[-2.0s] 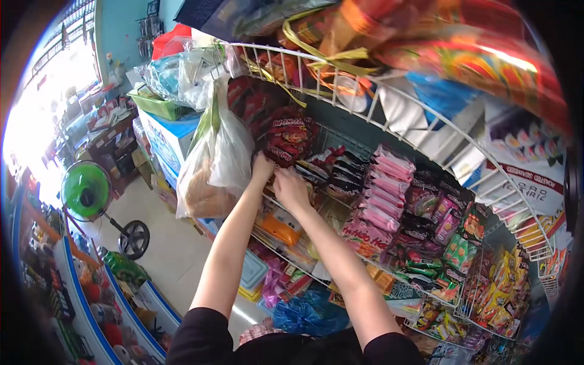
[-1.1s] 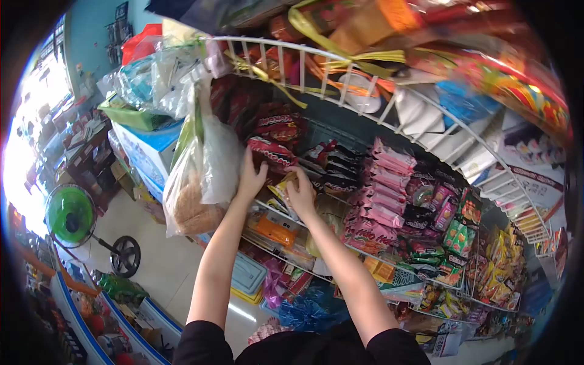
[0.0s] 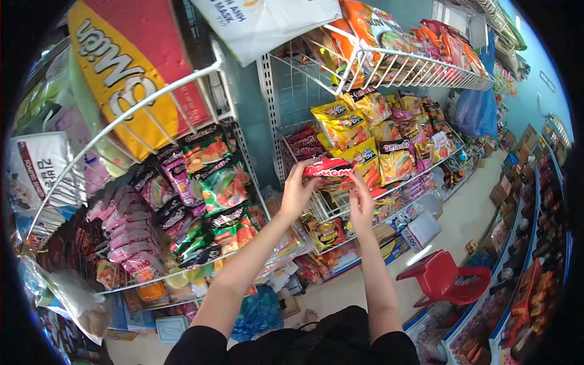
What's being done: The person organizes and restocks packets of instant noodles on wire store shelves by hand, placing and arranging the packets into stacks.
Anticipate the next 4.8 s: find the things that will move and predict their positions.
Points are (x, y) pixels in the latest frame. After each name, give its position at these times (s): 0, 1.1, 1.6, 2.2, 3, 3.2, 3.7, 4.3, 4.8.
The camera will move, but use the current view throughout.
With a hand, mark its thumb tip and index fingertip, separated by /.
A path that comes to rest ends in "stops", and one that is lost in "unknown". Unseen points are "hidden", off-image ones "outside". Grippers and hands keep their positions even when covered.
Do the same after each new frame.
red Kokomi noodle packet: (328, 172) (304, 186) hidden hidden hidden hidden hidden hidden hidden
red Kokomi noodle packet: hidden hidden (75, 282) (89, 259) (89, 258) (90, 259) (76, 264) (134, 266) (321, 190)
left hand: (318, 179)/(311, 162) (303, 210)/(301, 190) (100, 276)/(95, 268) (94, 265)/(90, 263) (93, 263)/(93, 262) (91, 263)/(91, 264) (78, 269)/(70, 268) (130, 271)/(129, 259) (314, 199)/(302, 180)
right hand: (351, 194)/(349, 174) (306, 198)/(312, 180) (102, 277)/(96, 271) (91, 262)/(93, 258) (92, 261)/(94, 261) (93, 259)/(97, 257) (85, 260)/(84, 256) (153, 277)/(152, 260) (338, 201)/(345, 183)

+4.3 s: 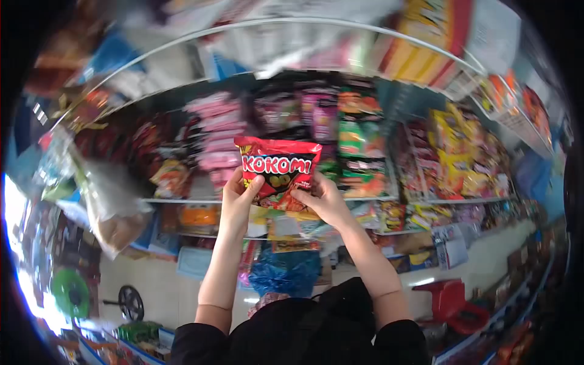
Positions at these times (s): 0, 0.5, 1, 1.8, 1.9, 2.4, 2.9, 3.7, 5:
red Kokomi noodle packet: (277, 173) (445, 175) (444, 179) (438, 178) stops
red Kokomi noodle packet: (145, 135) (145, 135) (145, 135) (145, 135) (145, 135) (145, 135) (145, 135) (149, 142) (327, 166)
left hand: (261, 178)/(258, 166) (436, 179)/(431, 161) (435, 178)/(430, 158) (424, 212)/(432, 198) (402, 218)/(411, 202) (164, 190)/(151, 180) (147, 159)/(145, 159) (146, 156)/(146, 159) (321, 176)/(317, 162)
right hand: (293, 194)/(293, 175) (449, 188)/(455, 177) (445, 187)/(454, 179) (435, 185)/(435, 177) (426, 180)/(425, 169) (179, 188)/(172, 185) (150, 167)/(156, 160) (150, 160)/(154, 160) (349, 166)/(351, 149)

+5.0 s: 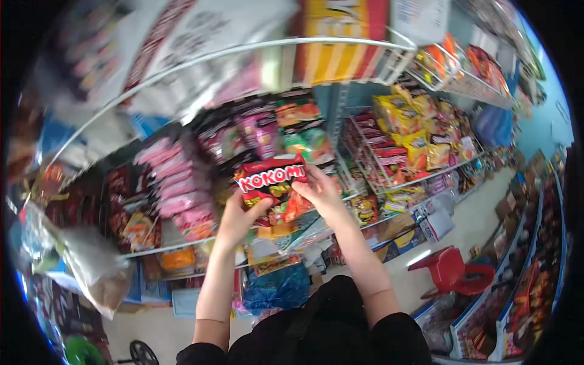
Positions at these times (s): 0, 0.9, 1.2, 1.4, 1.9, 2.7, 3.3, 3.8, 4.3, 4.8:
red Kokomi noodle packet: (273, 189) (399, 164) (398, 166) (402, 145) (351, 99) (363, 106) hidden hidden hidden hidden
red Kokomi noodle packet: hidden hidden hidden hidden hidden hidden (97, 239) (105, 224) (107, 224) (104, 218)
left hand: (270, 199)/(263, 186) (405, 169)/(393, 143) (402, 168)/(391, 143) (404, 149)/(394, 129) (359, 104)/(345, 95) (371, 114)/(363, 101) (142, 229)/(137, 223) (116, 226)/(106, 224) (115, 223)/(112, 222) (111, 219)/(100, 218)
right hand: (294, 182)/(294, 165) (412, 167)/(415, 158) (413, 167)/(416, 159) (420, 149)/(423, 142) (374, 99)/(374, 92) (370, 112)/(366, 102) (142, 229)/(133, 219) (115, 223)/(119, 216) (120, 223)/(121, 208) (122, 218)/(121, 200)

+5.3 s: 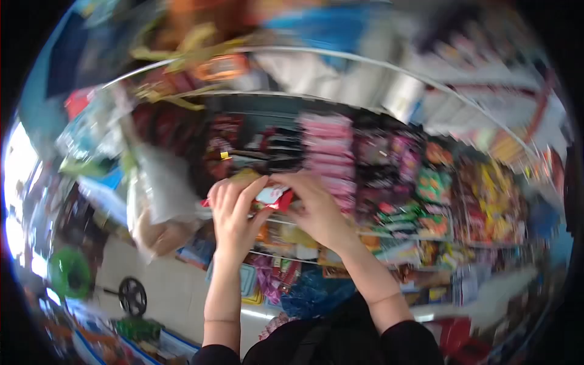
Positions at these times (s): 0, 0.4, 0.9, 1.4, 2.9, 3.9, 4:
red Kokomi noodle packet: (265, 196) (435, 209) (488, 192) (475, 176) (468, 172) stops
left hand: (270, 209)/(264, 179) (398, 237)/(381, 201) (479, 195)/(471, 182) (467, 174)/(463, 163) (442, 363)/outside (437, 331)/(438, 331) (427, 338)/(431, 334)
right hand: (281, 213)/(277, 177) (435, 225)/(440, 208) (493, 207)/(487, 203) (479, 190)/(473, 186) (409, 311)/(402, 316) (397, 340)/(396, 341) (400, 336)/(401, 336)

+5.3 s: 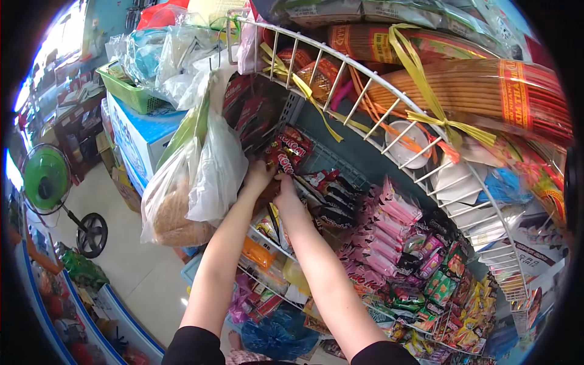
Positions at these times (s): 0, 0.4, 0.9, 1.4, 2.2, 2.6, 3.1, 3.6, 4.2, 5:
red Kokomi noodle packet: (272, 178) (298, 180) (428, 304) (467, 305) (460, 296) (462, 293) (460, 298) stops
red Kokomi noodle packet: (288, 150) (288, 150) (288, 150) (288, 150) (288, 150) (288, 150) (288, 150) (288, 150) (287, 153) (313, 154)
left hand: (273, 167)/(263, 151) (294, 194)/(288, 178) (428, 323)/(427, 306) (468, 310)/(469, 300) (461, 304)/(457, 296) (458, 311)/(457, 299) (457, 324)/(467, 312) (319, 231)/(318, 208) (273, 158)/(264, 143) (296, 160)/(289, 137)
right hand: (275, 174)/(270, 173) (299, 188)/(297, 173) (433, 322)/(442, 312) (469, 319)/(470, 316) (461, 309)/(467, 306) (462, 311)/(468, 305) (464, 319)/(468, 302) (354, 267)/(367, 245) (288, 172)/(300, 161) (312, 171)/(321, 159)

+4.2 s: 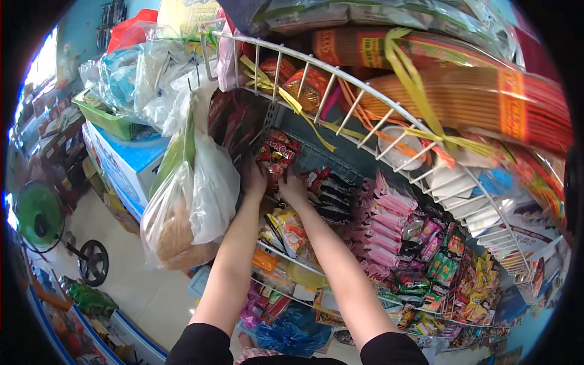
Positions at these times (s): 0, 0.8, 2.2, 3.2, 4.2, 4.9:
red Kokomi noodle packet: (276, 157) (303, 158) (469, 309) (465, 308) stops
left hand: (263, 164)/(252, 150) (288, 167)/(278, 146) (459, 317)/(457, 310) (457, 317)/(457, 313) (439, 326)/(447, 317) (367, 313)/(380, 297)
right hand: (280, 177)/(291, 164) (304, 175)/(312, 161) (470, 325)/(478, 317) (465, 318)/(469, 312) (455, 322)/(462, 313) (385, 318)/(391, 306)

